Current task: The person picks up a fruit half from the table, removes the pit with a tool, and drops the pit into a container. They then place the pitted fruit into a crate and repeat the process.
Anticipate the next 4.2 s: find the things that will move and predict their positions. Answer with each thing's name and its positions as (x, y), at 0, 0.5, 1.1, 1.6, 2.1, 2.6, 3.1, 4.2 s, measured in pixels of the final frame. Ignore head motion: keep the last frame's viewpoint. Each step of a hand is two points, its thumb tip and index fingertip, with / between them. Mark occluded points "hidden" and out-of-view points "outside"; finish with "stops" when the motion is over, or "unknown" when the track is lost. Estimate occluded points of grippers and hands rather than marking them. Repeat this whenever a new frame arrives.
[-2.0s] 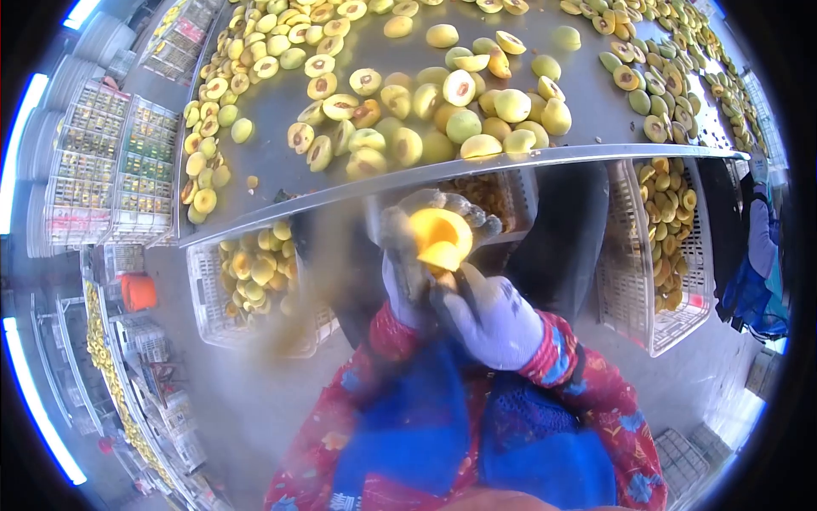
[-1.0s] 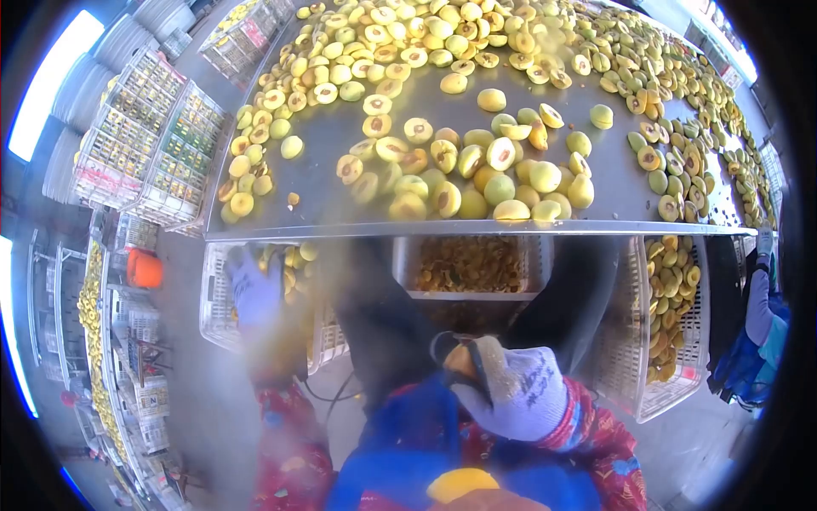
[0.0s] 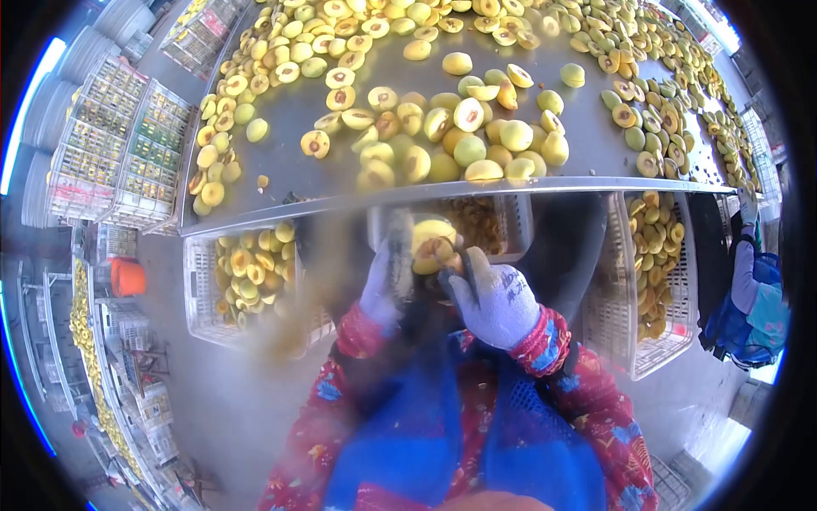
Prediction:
wooden-handled pitting tool: (452, 262) (451, 288) (437, 279) (443, 272) (459, 269) (460, 265) (463, 262) (477, 270)
yellow-green peach half: (433, 245) (435, 270) (412, 263) (436, 247) (456, 244) (454, 244) (460, 240) (471, 239)
left hand: (399, 217)/(438, 224) (426, 261)/(433, 248) (404, 246)/(414, 233) (418, 242)/(427, 228) (447, 235)/(455, 230) (435, 227)/(445, 228) (436, 216)/(458, 228) (460, 236)/(465, 224)
right hand: (451, 279)/(464, 266) (449, 311)/(451, 296) (435, 296)/(442, 280) (439, 297)/(432, 288) (450, 289)/(450, 284) (455, 269)/(451, 283) (459, 271)/(464, 272) (483, 253)/(481, 278)

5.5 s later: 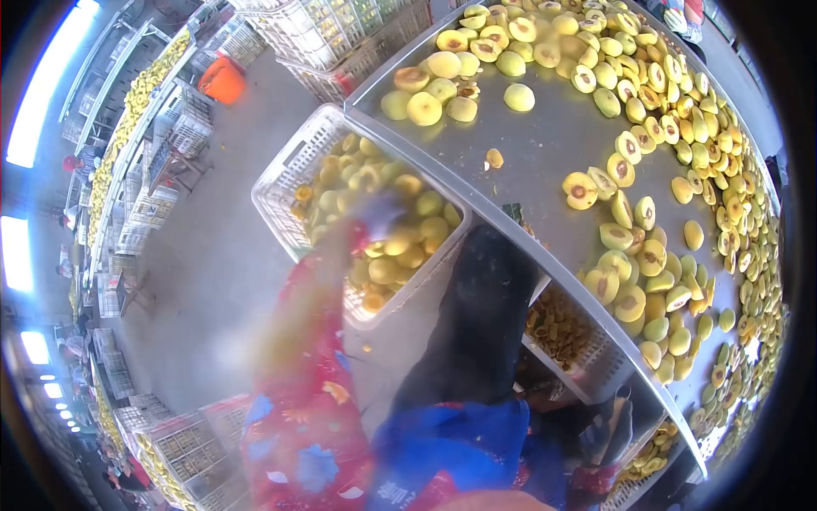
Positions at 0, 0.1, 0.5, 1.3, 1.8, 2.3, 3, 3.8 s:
wooden-handled pitting tool: (619, 406) (619, 407) hidden hidden hidden hidden (624, 409) (642, 409)
large yellow peach half: (600, 285) (600, 285) (600, 285) (600, 285) (600, 285) (600, 285) (600, 285) (621, 332)
left hand: (393, 233)/(404, 207) (364, 212)/(373, 195) (414, 238)/(419, 210) (359, 194)/(369, 179) (362, 199)/(369, 170) (377, 246)/(373, 223) (423, 266)/(413, 259) (641, 336)/(649, 308)
right hand: (630, 402)/(612, 409) (631, 404)/(613, 410) (626, 391)/(610, 399) (617, 372)/(604, 378) (621, 374)/(607, 379) (615, 382)/(602, 378) (630, 410)/(617, 412) (636, 420)/(635, 412)

